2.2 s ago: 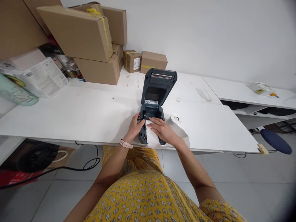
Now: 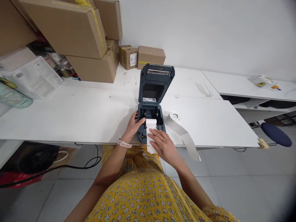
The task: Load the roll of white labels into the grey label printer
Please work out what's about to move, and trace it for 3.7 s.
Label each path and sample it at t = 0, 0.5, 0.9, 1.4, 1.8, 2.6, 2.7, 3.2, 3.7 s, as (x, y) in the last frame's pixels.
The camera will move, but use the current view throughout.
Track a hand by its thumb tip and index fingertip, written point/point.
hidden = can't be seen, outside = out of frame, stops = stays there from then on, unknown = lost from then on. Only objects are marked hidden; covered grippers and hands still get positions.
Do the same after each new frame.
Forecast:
grey label printer with hinged lid: (152, 109) (152, 109) (151, 109) (152, 121) (152, 121) (152, 121) (153, 121) (153, 121) (155, 116)
small thin white paper roll: (151, 124) (151, 124) (154, 148) stops
left hand: (145, 118)/(140, 110) (145, 119)/(140, 112) (151, 136)/(137, 119) (143, 132)/(134, 121) (148, 131)/(142, 121) (160, 144)/(161, 147) (159, 145)/(160, 148) (134, 134)/(135, 132) (138, 121)/(136, 114)
right hand: (152, 142)/(146, 135) (156, 138)/(150, 131) (178, 53)/(167, 56) (164, 132)/(163, 125) (162, 131)/(165, 121) (163, 131)/(165, 121) (163, 132)/(166, 121) (156, 133)/(154, 128) (176, 121)/(175, 105)

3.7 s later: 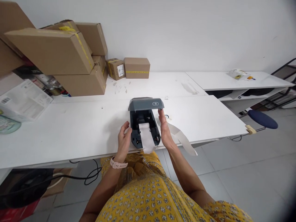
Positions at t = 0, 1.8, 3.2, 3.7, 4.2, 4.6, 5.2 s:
grey label printer with hinged lid: (145, 120) (143, 113) stops
small thin white paper roll: (144, 128) (203, 121) (179, 121) (179, 122) stops
large roll of white labels: (167, 120) (167, 120) (167, 120) (167, 118) (160, 112) (141, 121) (141, 121)
left hand: (131, 127)/(129, 121) (134, 126)/(130, 117) stops
right hand: (164, 121)/(162, 107) (205, 119)/(204, 113) (182, 124)/(174, 121) (172, 123)/(163, 114) (163, 120)/(156, 111) (143, 129)/(137, 119) (143, 145)/(137, 136)

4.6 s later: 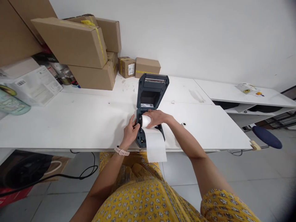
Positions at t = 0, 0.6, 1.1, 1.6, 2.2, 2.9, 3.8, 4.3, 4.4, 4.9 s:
grey label printer with hinged lid: (150, 113) (150, 113) (150, 113) (150, 113) (151, 123) (150, 125) stops
large roll of white labels: (148, 121) (149, 120) (150, 121) (160, 148) (160, 148) (160, 148) (157, 157) (154, 155) stops
left hand: (138, 124)/(134, 115) (138, 124)/(135, 115) (139, 124)/(135, 116) (149, 139)/(136, 126) (149, 146)/(136, 129) (146, 137)/(140, 127) (156, 154)/(153, 159) (131, 136)/(133, 133) (136, 135)/(134, 125) (137, 135)/(135, 124)
right hand: (147, 129)/(143, 118) (147, 145)/(142, 135) (146, 146)/(142, 136) (178, 107)/(172, 105) (169, 124)/(166, 120) (159, 138)/(164, 126) (162, 136)/(164, 125) (153, 139)/(151, 134) (162, 137)/(157, 129) (168, 138)/(165, 126)

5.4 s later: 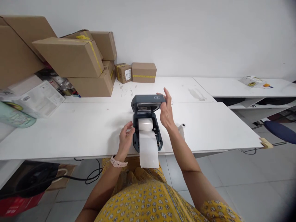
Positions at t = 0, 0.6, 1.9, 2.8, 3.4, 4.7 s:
small thin white paper roll: (182, 129) (182, 129) (182, 129) (155, 129) (144, 131) (144, 132)
large roll of white labels: (146, 125) (146, 125) (171, 125) (166, 130) stops
right hand: (163, 103)/(165, 87) (154, 83)/(158, 73) (172, 131)/(165, 121) (158, 132)/(151, 126) (145, 131)/(142, 128) (144, 145)/(140, 141)

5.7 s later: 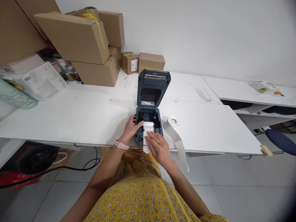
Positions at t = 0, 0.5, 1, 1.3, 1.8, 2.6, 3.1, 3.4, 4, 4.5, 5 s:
grey label printer with hinged lid: (150, 110) (150, 110) (150, 115) (151, 124) (150, 124) (149, 125) (149, 124) (151, 122) (150, 112) stops
small thin white paper roll: (148, 126) (149, 127) (149, 127) (149, 127) (149, 127) (151, 152) (150, 148) (150, 148) (150, 148) (148, 124) (148, 125)
left hand: (142, 121)/(138, 115) (148, 133)/(135, 117) (145, 141)/(132, 124) (145, 144)/(132, 125) (145, 131)/(140, 121) (157, 148)/(158, 150) (133, 141)/(134, 146) (129, 125)/(135, 118) (142, 121)/(137, 112) (138, 122)/(135, 109) (137, 123)/(135, 109)
right hand: (149, 142)/(144, 138) (162, 126)/(158, 120) (175, 83)/(164, 84) (160, 131)/(157, 131) (158, 132)/(165, 121) (159, 132)/(164, 122) (150, 136)/(149, 132) (170, 132)/(164, 118) (170, 71)/(169, 67) (146, 123)/(143, 123) (147, 126)/(141, 121)

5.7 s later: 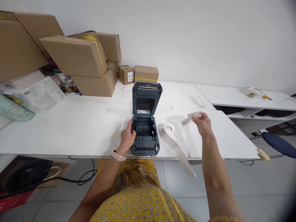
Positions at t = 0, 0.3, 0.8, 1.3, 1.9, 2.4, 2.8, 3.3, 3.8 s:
small thin white paper roll: (193, 117) (187, 124) (182, 125) (182, 125) (182, 125) (182, 125) (182, 125) (182, 125) hidden
large roll of white labels: (168, 131) (168, 131) (170, 130) (155, 126) (141, 128) stops
left hand: (133, 131)/(131, 118) (133, 130)/(132, 119) (134, 130)/(131, 118) (134, 130)/(130, 120) (133, 130)/(129, 119) (133, 129)/(130, 119) (134, 129)/(131, 120) (135, 129)/(131, 122) (140, 141)/(132, 129)
right hand: (193, 116)/(198, 114) (182, 123)/(189, 123) (173, 138)/(175, 129) (150, 133)/(148, 120) (142, 134)/(140, 122) (140, 153)/(136, 142) (140, 154)/(136, 143) (140, 155)/(136, 144) (162, 117)/(158, 112)

